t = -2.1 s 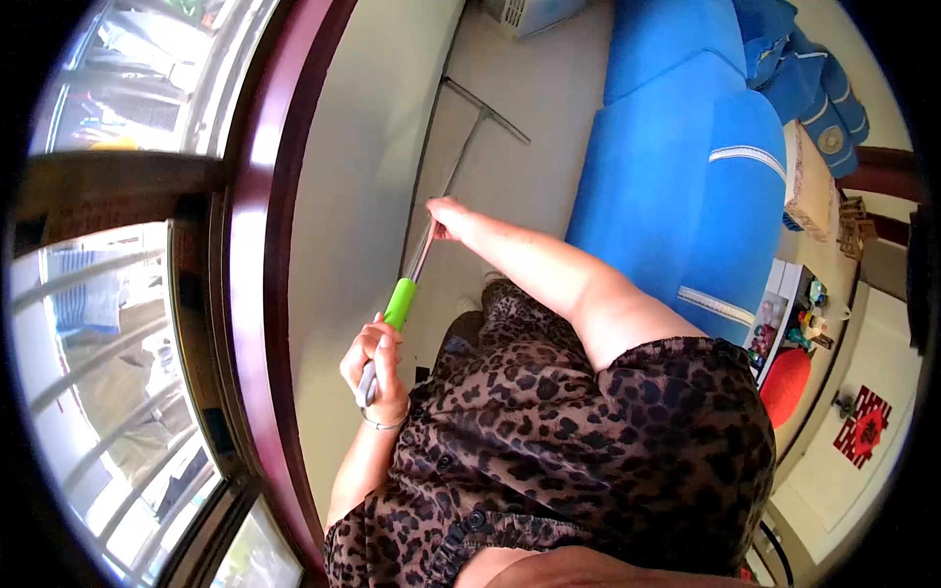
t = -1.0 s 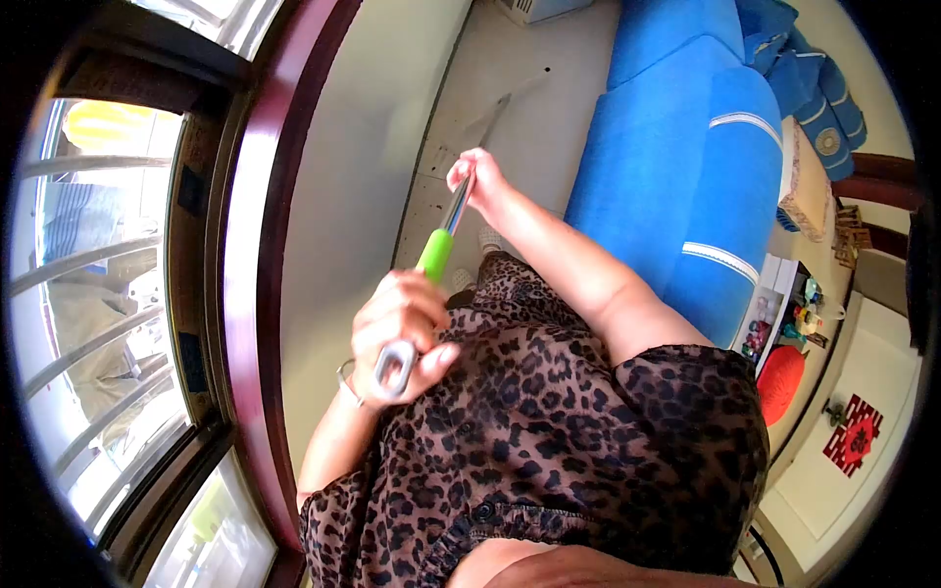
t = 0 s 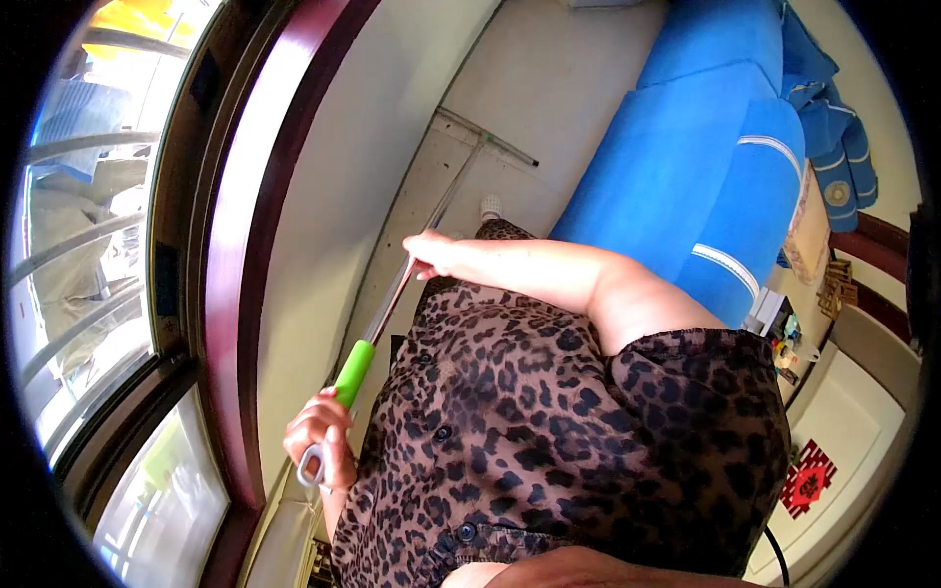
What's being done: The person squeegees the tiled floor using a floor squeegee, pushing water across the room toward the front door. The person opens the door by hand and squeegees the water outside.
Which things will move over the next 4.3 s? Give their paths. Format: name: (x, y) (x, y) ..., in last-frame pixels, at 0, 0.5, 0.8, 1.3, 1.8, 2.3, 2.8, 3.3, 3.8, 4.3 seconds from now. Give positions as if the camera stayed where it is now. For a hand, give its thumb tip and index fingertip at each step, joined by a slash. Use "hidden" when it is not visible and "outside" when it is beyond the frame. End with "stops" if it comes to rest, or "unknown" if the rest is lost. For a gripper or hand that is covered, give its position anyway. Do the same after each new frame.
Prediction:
floor squeegee with metal pole and green grip: (415, 260) (445, 238) (501, 151) (524, 145) (442, 282) (508, 228) (589, 138) (449, 287) (436, 389) (419, 405)
left hand: (338, 426)/(334, 444) (342, 425)/(328, 438) (444, 291)/(413, 314) (515, 246)/(492, 275) (362, 501)/(341, 517) (438, 482)/(406, 499) (608, 242)/(594, 244) (416, 453)/(397, 470) (401, 534)/(392, 546) (359, 547)/(349, 550)
right hand: (403, 245)/(407, 255) (421, 224)/(422, 232) (483, 134)/(485, 139) (499, 124)/(503, 128) (407, 251)/(410, 259) (460, 199)/(462, 203) (562, 117)/(563, 122) (442, 238)/(445, 244) (420, 363)/(426, 369) (410, 363)/(415, 366)

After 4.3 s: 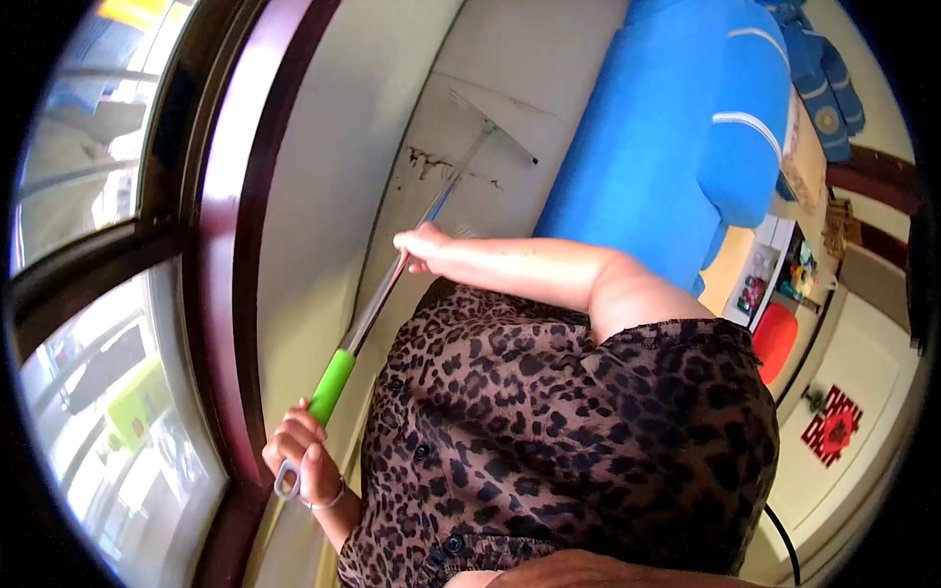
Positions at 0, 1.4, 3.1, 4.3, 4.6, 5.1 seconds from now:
floor squeegee with metal pole and green grip: (403, 259) (389, 371) (365, 397) (384, 393) (378, 438) (371, 480)
left hand: (316, 446)/(307, 459) (341, 512)/(337, 521) (323, 519)/(318, 514) (363, 500)/(360, 502) (360, 523)/(359, 524) (348, 560)/(349, 559)
right hand: (397, 244)/(403, 248) (378, 342)/(382, 344) (370, 365)/(369, 362) (386, 331)/(385, 335) (377, 385)/(375, 390) (370, 453)/(370, 451)

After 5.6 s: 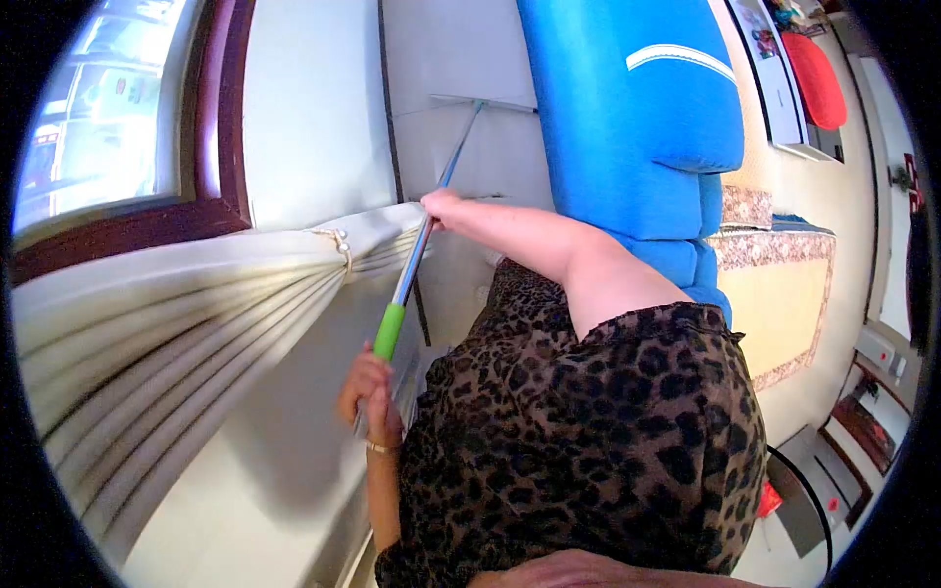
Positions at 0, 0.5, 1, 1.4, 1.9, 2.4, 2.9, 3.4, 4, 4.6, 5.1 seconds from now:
floor squeegee with metal pole and green grip: (431, 218) (411, 296) (415, 185) (403, 206) (412, 358) (427, 425) (438, 244) (456, 260) (440, 428) (445, 485) (437, 453)
left hand: (383, 389)/(378, 399) (330, 482)/(336, 486) (359, 339)/(364, 356) (371, 360)/(373, 378) (388, 514)/(393, 517) (396, 562)/(403, 565) (411, 407)/(413, 415) (424, 412)/(422, 422) (431, 539)/(436, 543) (440, 584)/(438, 584) (429, 569)/(433, 568)
right hand: (423, 206)/(426, 214) (402, 287)/(408, 294) (407, 177)/(411, 184) (396, 193)/(395, 201) (402, 323)/(405, 329) (418, 383)/(423, 384) (421, 209)/(428, 216) (444, 232)/(448, 238) (428, 376)/(430, 382) (436, 448)/(438, 444) (427, 404)/(432, 405)

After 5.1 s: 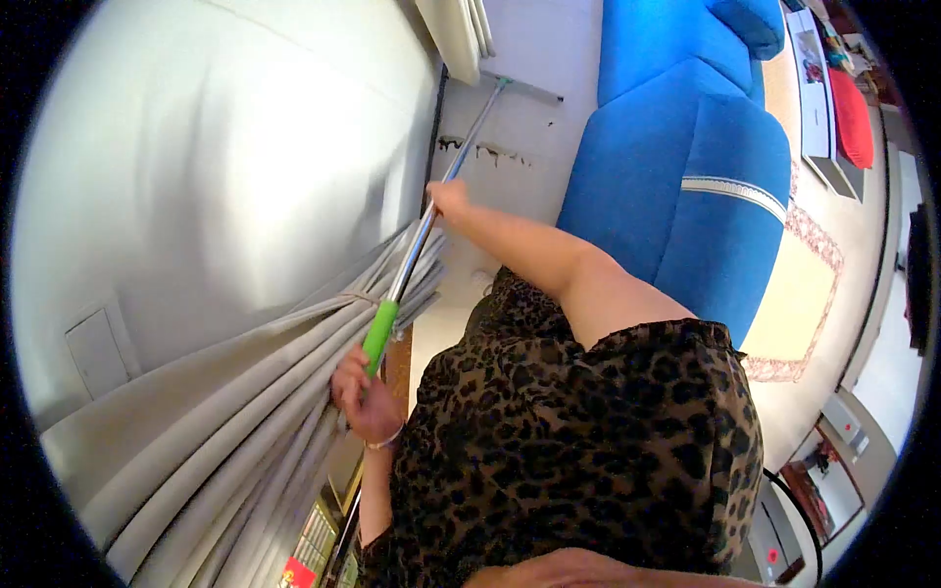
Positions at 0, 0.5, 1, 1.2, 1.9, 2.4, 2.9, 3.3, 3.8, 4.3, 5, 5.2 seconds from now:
floor squeegee with metal pole and green grip: (437, 203) (435, 203) (440, 321) (439, 359) (443, 357) (485, 235) (451, 350) (426, 448) (414, 460) (410, 435) (428, 393) (432, 418)
left hand: (356, 381)/(362, 385) (347, 351)/(359, 348) (375, 464)/(387, 471) (384, 495)/(394, 500) (376, 491)/(386, 490) (412, 369)/(420, 377) (378, 473)/(389, 479) (373, 545)/(382, 547) (362, 557)/(371, 558) (373, 513)/(385, 515) (411, 519)/(414, 519) (418, 536)/(422, 534)
right hand: (432, 190)/(436, 195) (434, 197)/(437, 195) (440, 308)/(442, 300) (433, 345)/(436, 335) (438, 333)/(444, 334) (483, 215)/(480, 218) (446, 323)/(451, 325) (421, 415)/(426, 416) (411, 420)/(415, 423) (540, 366)/(548, 351) (434, 318)/(434, 328) (438, 349)/(441, 357)

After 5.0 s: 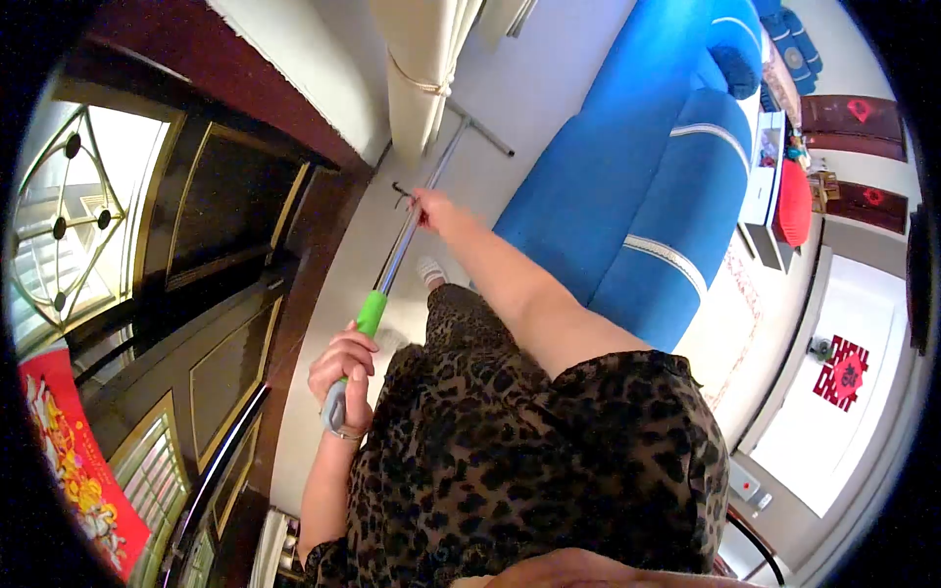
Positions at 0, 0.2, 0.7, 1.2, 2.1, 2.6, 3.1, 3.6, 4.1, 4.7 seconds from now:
floor squeegee with metal pole and green grip: (416, 218) (407, 258) (346, 409) (341, 501) (675, 268) outside outside outside (673, 1) (506, 120)
left hand: (373, 362)/(368, 378) (364, 423)/(363, 432) (311, 544)/(325, 545) (318, 581)/(325, 579) (641, 368)/(554, 374) outside outside outside outside (527, 237)/(491, 216)
right hand: (416, 184)/(410, 199) (408, 221)/(407, 232) (352, 356)/(355, 369) (374, 367)/(387, 360) (681, 239)/(712, 227) (685, 227)/(713, 213) (682, 225)/(715, 208) (681, 224)/(711, 208) (593, 130)/(590, 135) (478, 118)/(477, 124)

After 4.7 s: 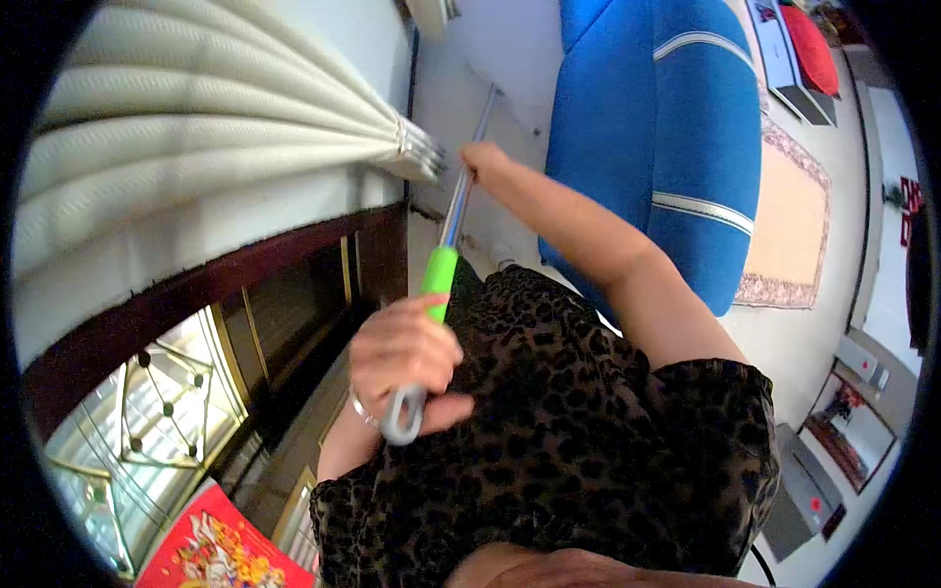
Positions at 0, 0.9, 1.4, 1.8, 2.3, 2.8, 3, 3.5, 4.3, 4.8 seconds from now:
floor squeegee with metal pole and green grip: (466, 179) (444, 414) (458, 445) (467, 473) (453, 395) (472, 452) (471, 481) (455, 454) (459, 485) (452, 514)
left hand: (466, 391)/(440, 379) (444, 527)/(447, 531) (457, 555)/(464, 555) (468, 579)/(473, 577) (448, 504)/(456, 509) (466, 563)/(474, 567) (475, 585)/(483, 587) (466, 557)/(473, 562) (459, 581)/(466, 583) (450, 586)/outside
right hand: (458, 149)/(459, 156) (442, 356)/(445, 359) (461, 391)/(462, 392) (464, 427)/(467, 427) (444, 325)/(443, 327) (469, 406)/(472, 397) (466, 440)/(473, 427) (451, 407)/(453, 405) (462, 437)/(466, 434) (455, 472)/(457, 468)

